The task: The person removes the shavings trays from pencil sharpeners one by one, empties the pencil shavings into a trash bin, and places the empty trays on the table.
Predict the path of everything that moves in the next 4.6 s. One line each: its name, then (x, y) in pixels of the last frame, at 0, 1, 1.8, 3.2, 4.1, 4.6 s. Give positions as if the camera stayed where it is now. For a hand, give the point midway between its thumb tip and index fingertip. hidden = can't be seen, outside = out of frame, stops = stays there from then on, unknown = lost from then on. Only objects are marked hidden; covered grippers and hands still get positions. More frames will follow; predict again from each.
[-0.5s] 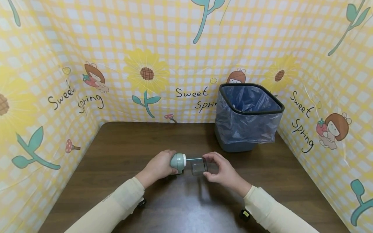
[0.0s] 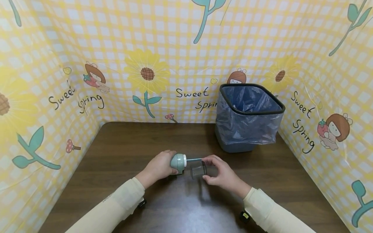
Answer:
translucent gray shavings tray: (199, 171) (199, 174) (198, 177) (198, 180) (198, 182) (199, 183)
right hand: (196, 168) (196, 172) (195, 174) (195, 179) stops

